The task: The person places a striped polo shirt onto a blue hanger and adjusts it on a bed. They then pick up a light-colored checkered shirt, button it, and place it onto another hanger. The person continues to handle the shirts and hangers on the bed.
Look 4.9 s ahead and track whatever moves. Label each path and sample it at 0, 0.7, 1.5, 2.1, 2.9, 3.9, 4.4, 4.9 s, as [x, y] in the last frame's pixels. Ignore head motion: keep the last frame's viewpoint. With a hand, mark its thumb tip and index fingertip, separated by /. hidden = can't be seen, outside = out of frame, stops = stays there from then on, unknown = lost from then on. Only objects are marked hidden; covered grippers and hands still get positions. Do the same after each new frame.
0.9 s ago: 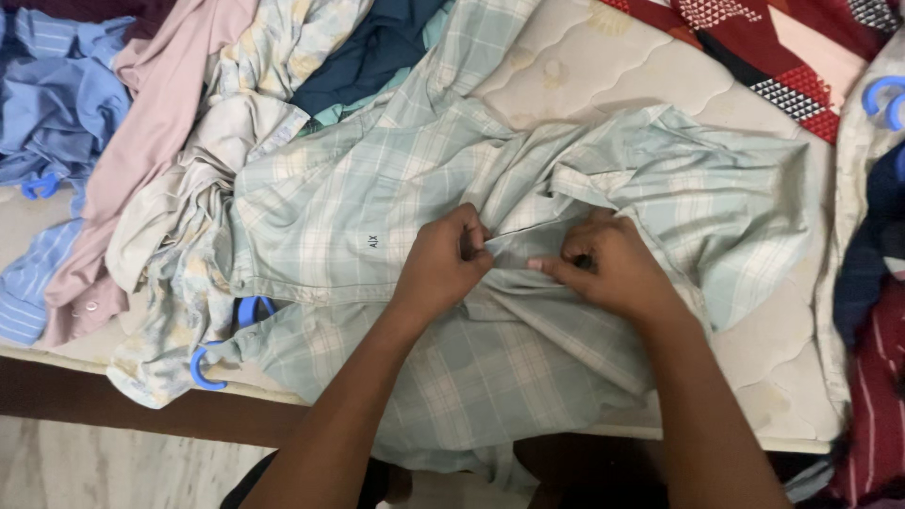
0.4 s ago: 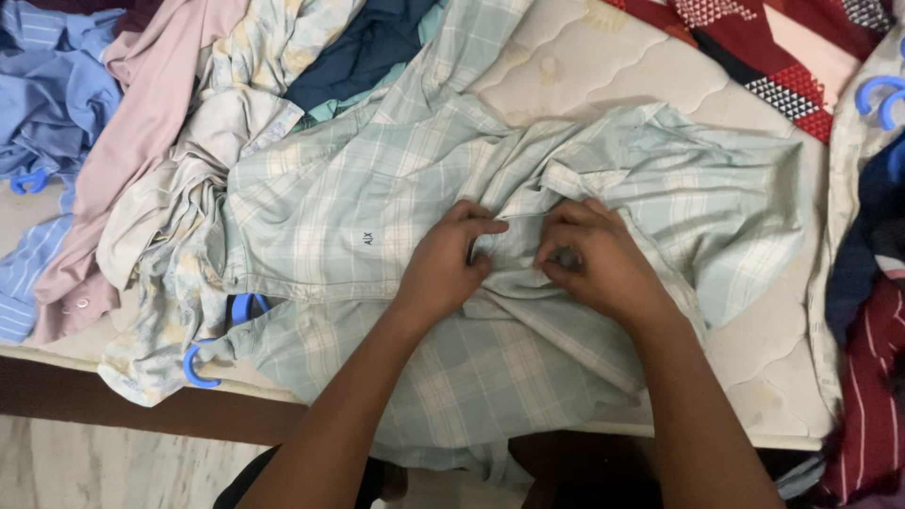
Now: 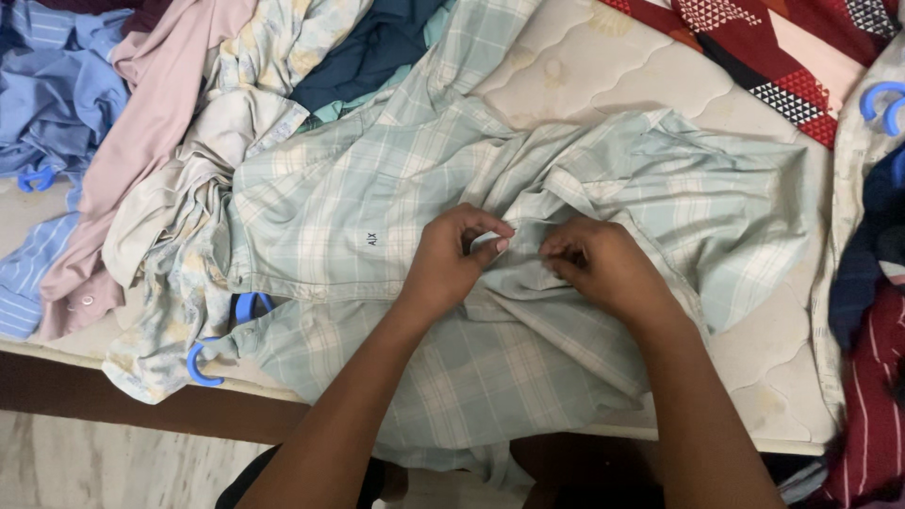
pale green checkered shirt: [488, 290] [490, 291] [493, 288] [495, 289] [494, 293] [528, 292] [520, 257] [501, 265]
blue plastic hanger: [247, 307] [247, 307] [247, 307] [247, 307] [247, 307] [247, 307] [247, 307] [270, 260]
left hand: [508, 243]/[510, 229] [504, 244]/[503, 235] [507, 240]/[498, 231] [511, 231]/[514, 230] [516, 245]/[520, 235] [541, 248]/[535, 254] [359, 213]/[353, 194] [306, 254]/[270, 218]
right hand: [545, 269]/[544, 253] [547, 269]/[547, 254] [544, 265]/[546, 254] [528, 249]/[528, 235] [527, 246]/[522, 224] [626, 201]/[624, 192] [774, 203]/[781, 188] [667, 205]/[694, 165]

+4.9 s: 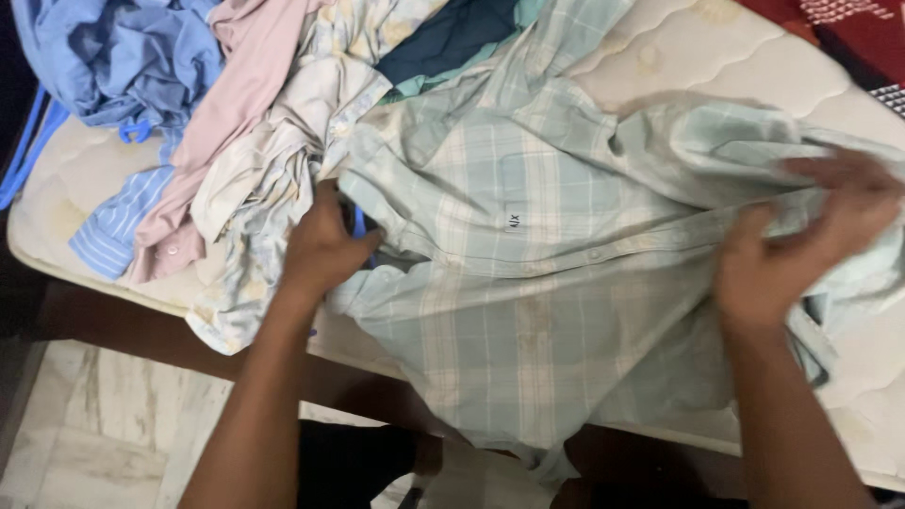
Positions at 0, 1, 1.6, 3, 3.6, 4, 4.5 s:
pale green checkered shirt: [566, 262] [697, 278] [640, 307] [684, 302] [678, 291] [688, 304] [745, 273]
blue plastic hanger: [359, 229] [554, 237] [576, 237] [667, 249] [636, 217] [674, 246] [662, 277]
left hand: [377, 230]/[345, 192] [485, 197]/[456, 160] [514, 252]/[495, 228] [554, 229]/[533, 237] [479, 207]/[483, 220] [495, 245]/[516, 219] [538, 226]/[531, 226]
right hand: [765, 216]/[805, 175] [601, 216]/[630, 222] [627, 215]/[655, 203] [719, 178]/[685, 192] [718, 219]/[711, 212] [751, 175]/[696, 165] [612, 269]/[634, 214]

